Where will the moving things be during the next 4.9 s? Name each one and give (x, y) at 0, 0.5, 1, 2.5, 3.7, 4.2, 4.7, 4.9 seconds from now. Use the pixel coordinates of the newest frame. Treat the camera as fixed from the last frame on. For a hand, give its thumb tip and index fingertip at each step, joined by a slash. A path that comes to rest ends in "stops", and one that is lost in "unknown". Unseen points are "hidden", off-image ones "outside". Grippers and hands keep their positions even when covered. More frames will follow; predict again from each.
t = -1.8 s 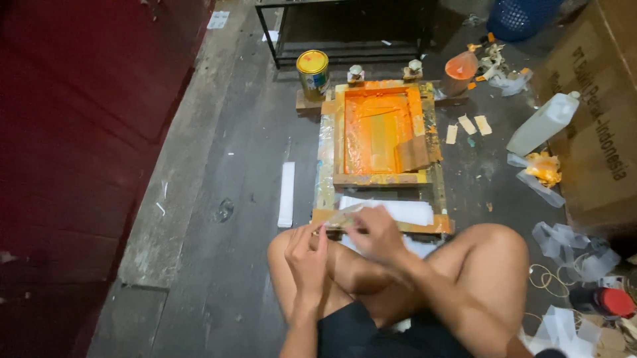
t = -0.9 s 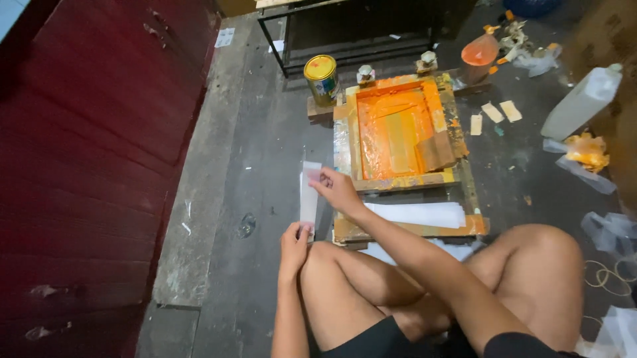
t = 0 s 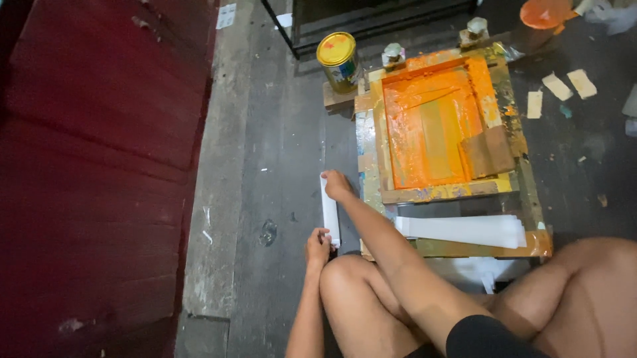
translucent white plastic strip: (330, 210) (330, 211) (327, 221) (341, 263) stops
translucent white plastic strip: (460, 230) (460, 230) (460, 230) (444, 239) (476, 221) (471, 265) (475, 248) (459, 218)
wooden printing screen with orange ink: (438, 127) (438, 127) (438, 127) (438, 127) (431, 142) (433, 137) (435, 104) (428, 94)
left hand: (327, 239)/(328, 234) (330, 242)/(328, 240) (328, 236)/(322, 244) (411, 267)/(400, 244) (411, 233)/(405, 219) (408, 223)/(398, 210) (395, 173)/(383, 155) (388, 157)/(378, 140)
right hand: (329, 186)/(322, 178) (329, 193)/(325, 180) (327, 229)/(320, 214) (448, 250)/(453, 246) (516, 258)/(514, 254) (511, 286)/(499, 286) (500, 272)/(479, 253) (475, 236)/(462, 214)

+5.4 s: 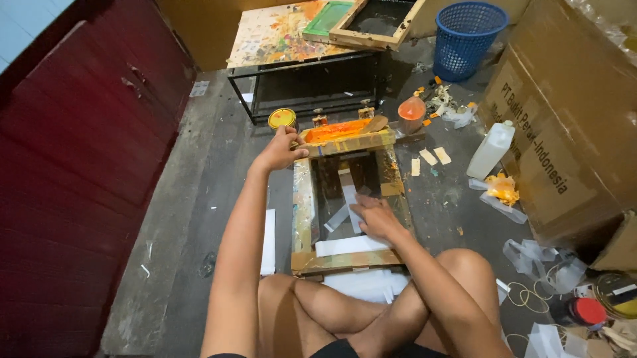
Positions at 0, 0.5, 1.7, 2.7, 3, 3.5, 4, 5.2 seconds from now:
translucent white plastic strip: (352, 202) (349, 187) (347, 191) hidden hidden hidden hidden hidden
wooden printing screen with orange ink: (343, 134) (343, 130) (344, 139) (350, 170) (349, 169) (347, 166) stops
wooden squeegee: (375, 124) (375, 124) (375, 124) (375, 124) (378, 181) (363, 174) (344, 145) (339, 164)
left hand: (307, 154)/(303, 145) (308, 153)/(304, 144) (311, 165)/(306, 155) (327, 222)/(323, 212) (328, 219)/(323, 208) (336, 198)/(327, 180) (343, 164)/(343, 153) (334, 175)/(337, 173)
right hand: (361, 222)/(353, 207) (352, 211)/(346, 199) (352, 220)/(347, 204) (377, 226)/(379, 225) (382, 198)/(390, 186) (367, 188)/(373, 180) (351, 157)/(347, 153) (346, 168)/(342, 172)

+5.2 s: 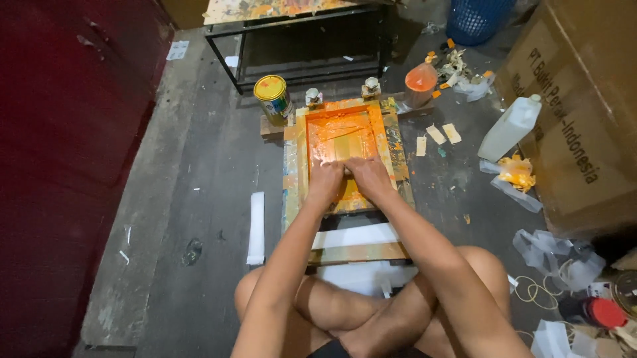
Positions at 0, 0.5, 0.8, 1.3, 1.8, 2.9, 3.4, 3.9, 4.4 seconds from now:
wooden squeegee: (345, 167) (352, 209) (354, 215) (351, 220) (353, 212) (355, 216) (349, 168) (344, 133) (344, 153)
left hand: (338, 173)/(341, 171) (342, 212)/(342, 212) (342, 220)/(342, 219) (346, 224)/(346, 219) (347, 220)/(348, 213) (346, 219)/(348, 217) (342, 175)/(345, 174) (337, 138)/(340, 133) (340, 157)/(342, 157)
right hand: (352, 169)/(348, 173) (367, 214)/(357, 209) (366, 217)/(357, 210) (365, 218)/(358, 214) (365, 208)/(359, 205) (368, 216)/(361, 214) (364, 176)/(351, 173) (348, 131)/(345, 134) (350, 151)/(345, 156)

